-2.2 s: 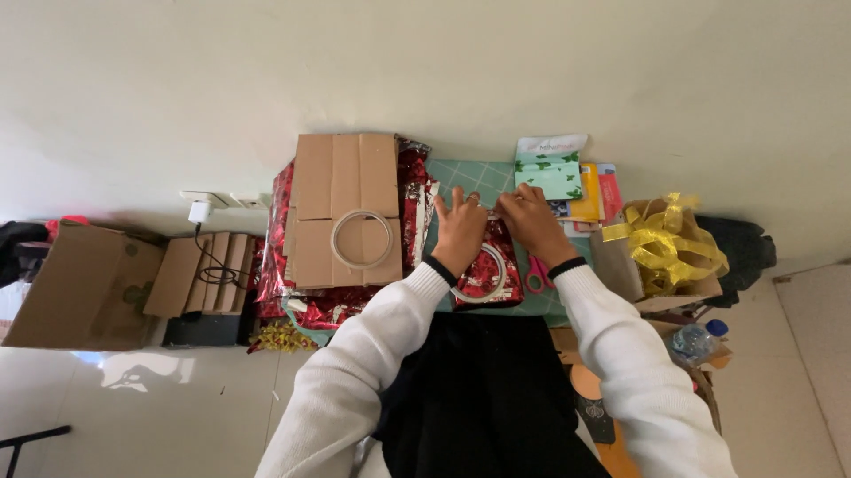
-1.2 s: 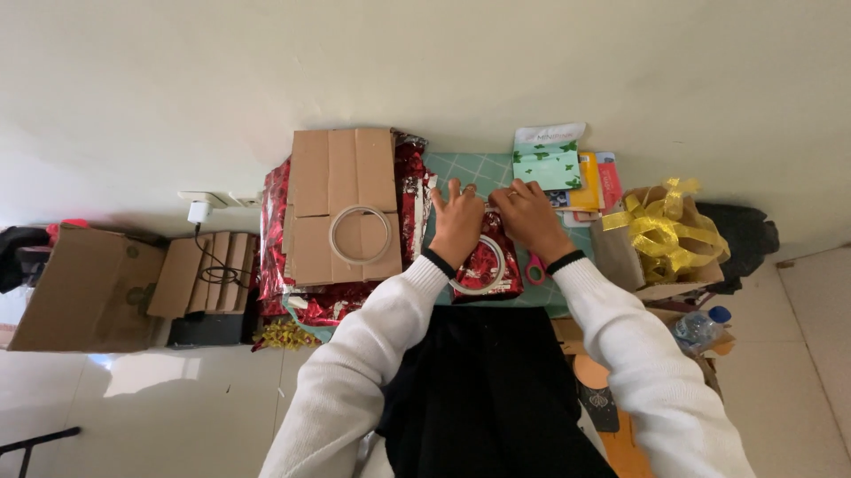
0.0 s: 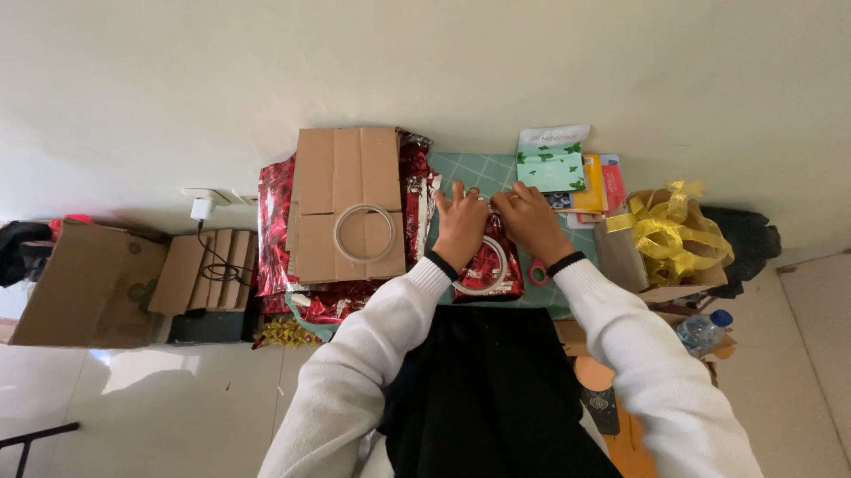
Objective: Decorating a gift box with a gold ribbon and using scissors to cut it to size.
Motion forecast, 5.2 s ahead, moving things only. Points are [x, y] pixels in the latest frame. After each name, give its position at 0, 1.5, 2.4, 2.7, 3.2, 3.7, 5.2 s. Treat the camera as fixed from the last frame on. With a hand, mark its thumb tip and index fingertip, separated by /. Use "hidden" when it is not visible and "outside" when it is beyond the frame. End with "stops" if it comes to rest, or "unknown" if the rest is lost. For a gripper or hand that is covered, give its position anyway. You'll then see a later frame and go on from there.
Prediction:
left hand: [474, 217]/[478, 216] [476, 218]/[476, 216] [482, 227]/[476, 216] [485, 231]/[479, 216] [484, 227]/[480, 214] [481, 228]/[478, 217] [466, 215]/[466, 202]
right hand: [501, 202]/[499, 204] [501, 215]/[503, 214] [503, 217]/[501, 200] [506, 215]/[502, 200] [507, 214]/[504, 198] [501, 214]/[504, 203] [527, 221]/[523, 217]

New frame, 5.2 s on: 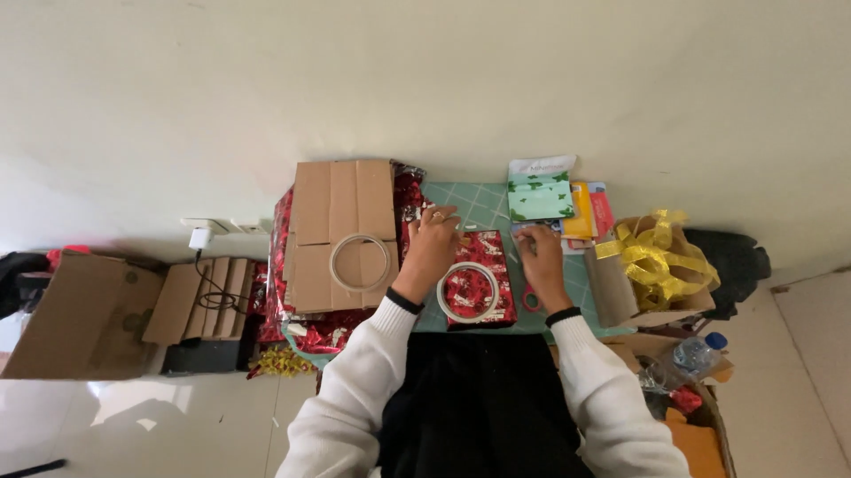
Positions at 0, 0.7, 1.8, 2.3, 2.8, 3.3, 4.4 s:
long gold ribbon: [660, 263] [660, 263] [696, 265] [678, 264] [659, 269] [688, 263] [720, 261]
left hand: [459, 238]/[459, 225] [465, 269]/[463, 246] [672, 286]/[689, 263] [649, 271]/[673, 258] [639, 276]/[643, 275] [639, 280]/[641, 283] [687, 296]/[715, 282]
right hand: [519, 242]/[515, 238] [518, 261]/[520, 248] [728, 277]/[734, 266] [696, 266]/[702, 257] [669, 282]/[674, 261] [745, 247]/[747, 249] [765, 233]/[762, 226]

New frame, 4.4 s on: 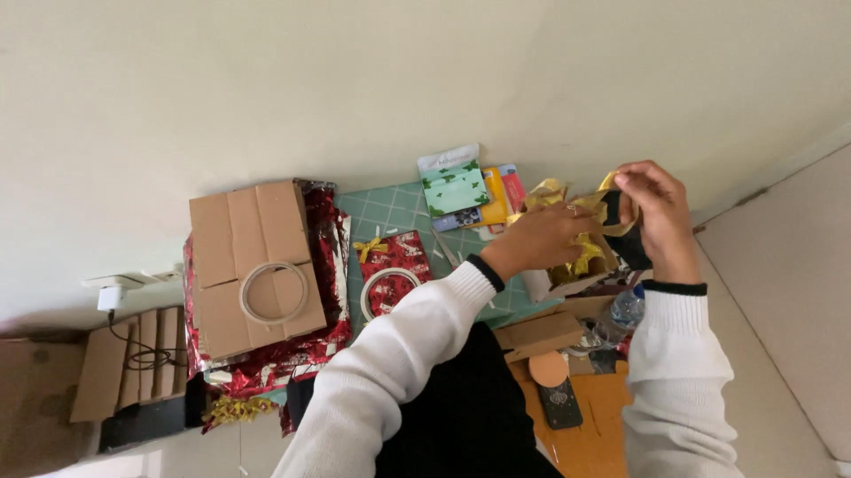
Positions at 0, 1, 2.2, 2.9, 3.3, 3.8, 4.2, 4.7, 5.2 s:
long gold ribbon: [598, 212] [594, 213] [610, 236] [609, 210] [610, 221] [620, 211] [632, 224] [595, 209] [553, 196]
left hand: [576, 251]/[596, 233] [562, 256]/[578, 250] [579, 263]/[578, 263] [584, 213]/[587, 217] [595, 208]/[599, 209] [590, 218]/[587, 223] [596, 220]/[597, 221] [563, 180]/[557, 193] [509, 193]/[512, 204]
right hand: [619, 179]/[616, 173] [630, 170]/[632, 167] [624, 194]/[621, 194] [655, 195]/[643, 189] [629, 211]/[627, 226] [659, 203]/[644, 212] [676, 222]/[668, 236] [634, 205]/[628, 235] [604, 187]/[599, 207]

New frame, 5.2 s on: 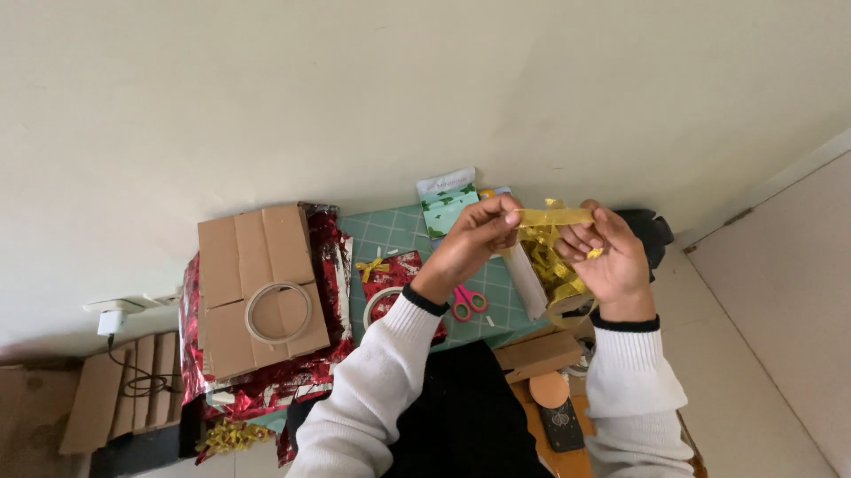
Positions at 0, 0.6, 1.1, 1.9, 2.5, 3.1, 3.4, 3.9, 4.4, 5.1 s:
long gold ribbon: [553, 218] [522, 221] [530, 244] [523, 260] [518, 248] [511, 249] [510, 245] [506, 244] [500, 251] [499, 246]
left hand: [514, 214]/[516, 224] [483, 204]/[482, 218] [484, 215]/[501, 224] [480, 230]/[488, 240] [490, 238]/[498, 233] [491, 248]/[495, 240] [491, 247]/[493, 242] [494, 251]/[492, 237] [494, 260]/[482, 238] [499, 263]/[489, 247]
right hand: [600, 209]/[597, 227] [557, 220]/[562, 239] [574, 246]/[569, 252] [546, 244]/[547, 256] [552, 242]/[543, 248] [544, 246]/[536, 249] [541, 249]/[529, 254] [532, 253]/[529, 249] [514, 258]/[520, 242] [506, 259]/[508, 250]

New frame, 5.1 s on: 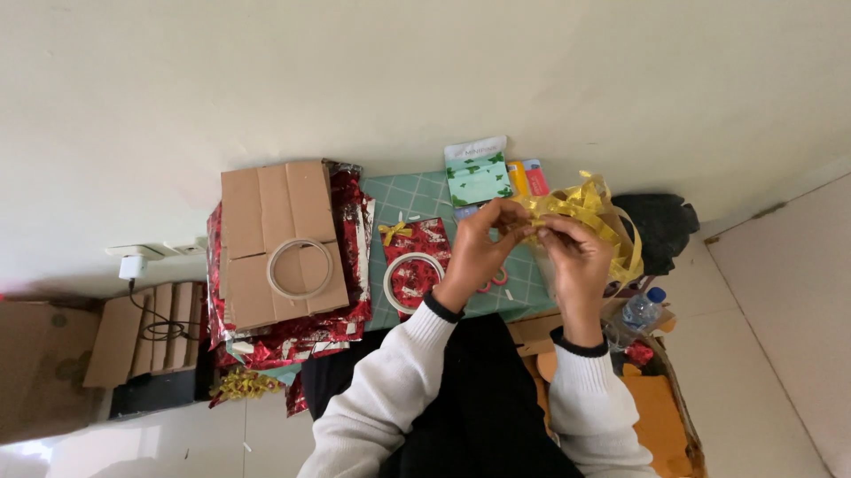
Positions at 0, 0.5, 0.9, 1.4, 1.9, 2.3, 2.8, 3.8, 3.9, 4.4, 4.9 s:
long gold ribbon: [537, 216] [536, 219] [534, 221] [530, 231] [528, 236] [529, 237] [531, 239] [527, 238] [527, 237] [528, 244] [534, 236]
left hand: [537, 233]/[528, 215] [535, 248]/[530, 208] [523, 241]/[520, 205] [518, 240]/[516, 217] [525, 245]/[521, 219] [524, 248]/[518, 229] [524, 246]/[525, 240] [517, 239]/[521, 228] [515, 238]/[521, 229] [517, 239]/[521, 231] [503, 230]/[506, 221]
right hand: [542, 230]/[545, 221] [536, 225]/[542, 219] [536, 230]/[547, 213] [529, 236]/[531, 221] [532, 246]/[526, 242] [529, 253]/[536, 233] [528, 249]/[539, 236] [537, 244]/[547, 238] [535, 243]/[539, 238] [547, 245]/[541, 239] [545, 247]/[560, 204]

